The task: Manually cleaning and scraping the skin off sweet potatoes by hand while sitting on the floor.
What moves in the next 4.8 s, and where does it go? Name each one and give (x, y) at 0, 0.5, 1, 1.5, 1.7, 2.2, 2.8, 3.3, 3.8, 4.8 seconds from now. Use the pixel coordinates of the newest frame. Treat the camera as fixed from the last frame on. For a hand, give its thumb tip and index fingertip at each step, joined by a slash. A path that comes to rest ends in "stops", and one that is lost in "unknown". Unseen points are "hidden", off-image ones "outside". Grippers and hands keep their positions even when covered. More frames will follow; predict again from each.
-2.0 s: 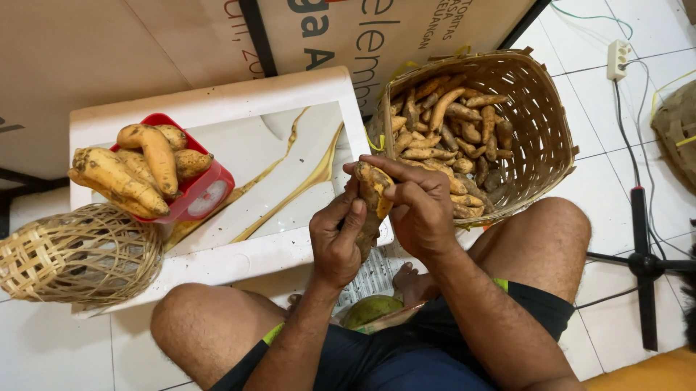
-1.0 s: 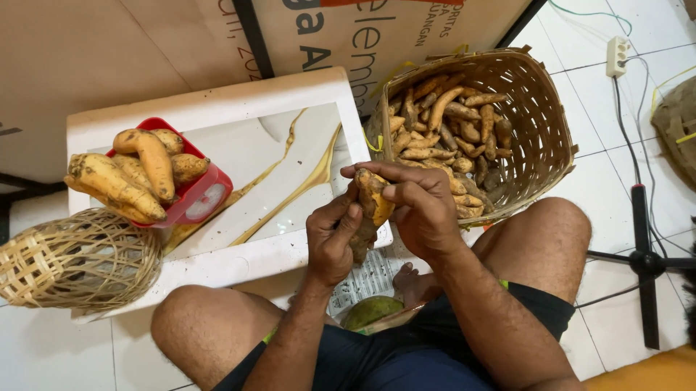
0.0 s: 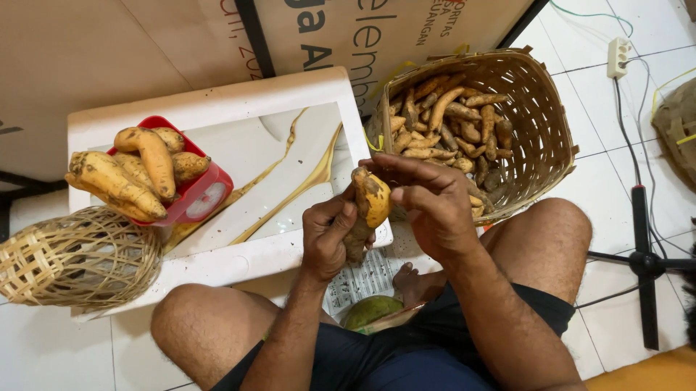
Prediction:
left hand: (349, 207)/(369, 216) (345, 202)/(360, 183) (347, 201)/(363, 181) (352, 203)/(362, 179) (357, 205)/(367, 181) (361, 202)/(374, 176) (361, 202)/(371, 179) (362, 204)/(371, 178) (361, 200)/(370, 176) (359, 203)/(372, 185)
right hand: (396, 192)/(382, 160) (382, 199)/(370, 161) (385, 201)/(369, 168) (381, 202)/(370, 171) (379, 194)/(373, 173) (384, 201)/(370, 171) (387, 188)/(370, 171) (387, 198)/(367, 169) (387, 197)/(369, 170) (395, 204)/(365, 173)

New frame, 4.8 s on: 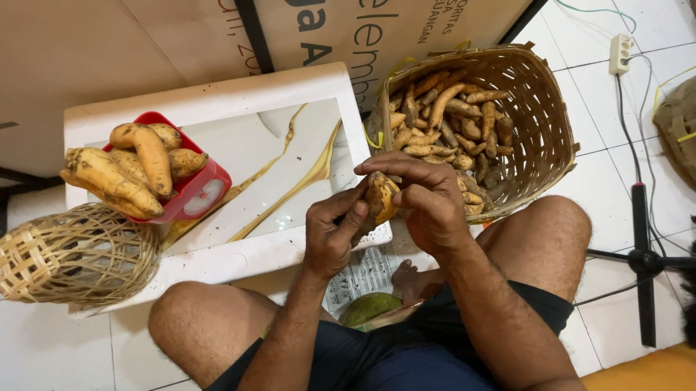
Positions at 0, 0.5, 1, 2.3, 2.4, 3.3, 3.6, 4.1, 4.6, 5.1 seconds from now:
left hand: (360, 199)/(372, 181) (364, 199)/(377, 182) (347, 195)/(363, 184) (345, 203)/(362, 196) (346, 201)/(362, 195) (352, 200)/(367, 207) (354, 202)/(370, 199) (359, 202)/(374, 208) (358, 201)/(372, 202) (357, 204)/(368, 219)
right hand: (396, 201)/(366, 169) (390, 198)/(365, 170) (403, 174)/(400, 168) (399, 204)/(371, 178) (395, 203)/(368, 176) (392, 198)/(369, 177) (395, 199)/(371, 178) (397, 201)/(372, 180) (387, 195)/(367, 182) (395, 198)/(368, 178)

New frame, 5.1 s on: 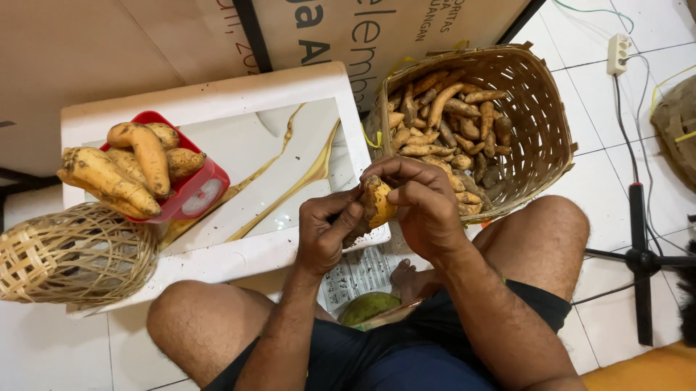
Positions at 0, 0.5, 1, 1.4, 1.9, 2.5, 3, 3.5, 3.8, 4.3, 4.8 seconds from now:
curved, partly scraped sweet potato: (373, 207) (374, 210) (373, 214) (373, 216) (372, 222) (370, 224) (366, 217) (368, 213) (365, 213) (364, 218) (350, 214)
left hand: (357, 203)/(367, 219) (356, 201)/(369, 213) (354, 203)/(363, 222) (356, 208)/(357, 236) (354, 212)/(354, 237) (350, 214)/(348, 237) (347, 206)/(352, 230) (350, 202)/(353, 229) (349, 202)/(354, 228) (353, 202)/(359, 228) (331, 196)/(355, 221)
right hand: (395, 197)/(367, 177) (389, 194)/(365, 181) (395, 200)/(367, 187) (394, 202)/(366, 188) (394, 209)/(363, 194) (386, 210)/(360, 196) (385, 206)/(354, 181) (388, 210)/(357, 175) (380, 207)/(357, 176) (363, 186)/(356, 164) (389, 188)/(358, 184)

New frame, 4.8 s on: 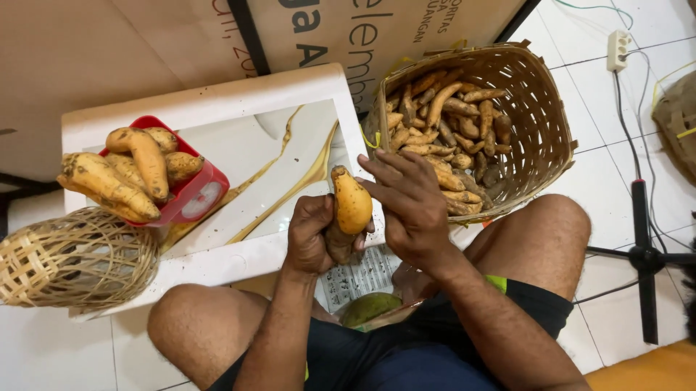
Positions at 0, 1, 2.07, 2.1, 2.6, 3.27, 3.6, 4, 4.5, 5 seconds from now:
curved, partly scraped sweet potato: (348, 214) (349, 219) (355, 179) (355, 179) (361, 187) (362, 190) (362, 189) (366, 191) (369, 192) (377, 193)
left hand: (329, 196)/(353, 221) (334, 207)/(372, 216) (348, 193)/(348, 155) (352, 195)/(350, 156) (360, 204)/(350, 159) (357, 204)/(350, 158) (358, 203)/(354, 158) (360, 205)/(355, 162) (366, 206)/(355, 155) (382, 220)/(372, 164)
right hand: (386, 187)/(355, 183) (388, 179)/(376, 180) (371, 185)/(366, 150) (371, 183)/(365, 149) (381, 198)/(375, 159) (374, 190)/(373, 142) (382, 187)/(378, 145) (381, 187)/(379, 150) (381, 194)/(383, 154) (375, 195)/(375, 174)

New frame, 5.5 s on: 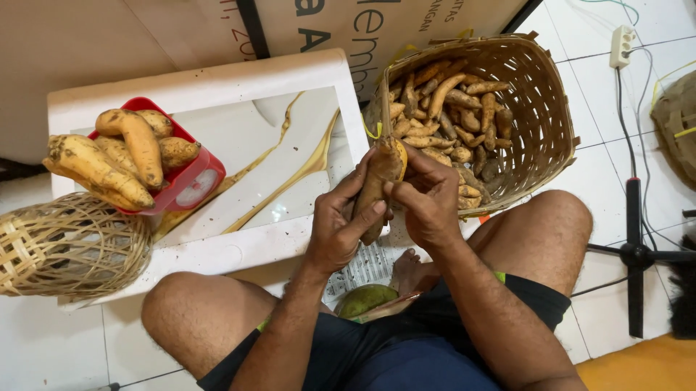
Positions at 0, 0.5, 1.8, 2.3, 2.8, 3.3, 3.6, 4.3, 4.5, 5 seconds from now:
curved, partly scraped sweet potato: (377, 186) (378, 186) (355, 182) (354, 182) (355, 186) (356, 185) (356, 187) (359, 187) (358, 185) (364, 179)
left hand: (380, 203)/(371, 148) (378, 203)/(367, 148) (348, 187)/(361, 170) (346, 194)/(358, 164) (347, 196)/(359, 177) (347, 186)/(357, 179) (350, 194)/(359, 171) (354, 196)/(364, 177) (356, 190)/(363, 172) (334, 174)/(331, 162)
right hand: (391, 187)/(390, 142) (392, 173)/(392, 139) (352, 229)/(366, 144) (352, 227)/(367, 143) (353, 230)/(361, 146) (357, 232)/(366, 149) (355, 238)/(366, 155) (355, 235)/(369, 155) (356, 233)/(368, 156) (357, 232)/(370, 149)

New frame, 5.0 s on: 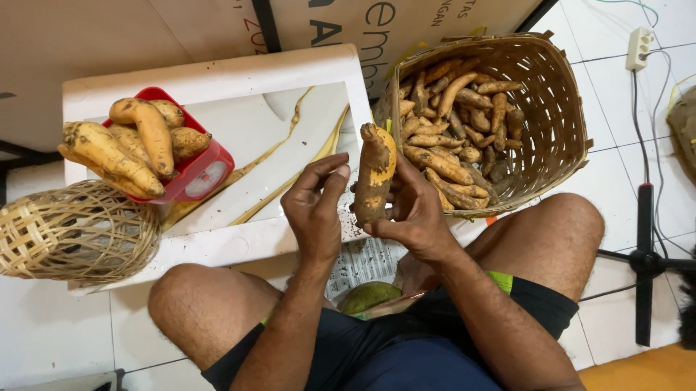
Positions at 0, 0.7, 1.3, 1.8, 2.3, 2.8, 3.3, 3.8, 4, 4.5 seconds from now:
curved, partly scraped sweet potato: (375, 175) (363, 185) (364, 186) (365, 187) (362, 186) stops
left hand: (346, 168)/(343, 156) (355, 186)/(363, 175) (358, 181)/(364, 175) (360, 188)/(367, 173) (353, 179)/(361, 185) (351, 178)/(358, 180) (352, 184)/(356, 188) (353, 176)/(359, 183) (352, 182)/(357, 187) (349, 173)/(358, 179)
right hand: (366, 227)/(383, 144) (362, 231)/(373, 152) (362, 235)/(374, 156) (361, 236)/(373, 154) (360, 238)/(371, 157) (358, 239)/(369, 157) (359, 238)/(370, 156) (356, 237)/(370, 154) (359, 237)/(369, 156) (355, 235)/(364, 154)

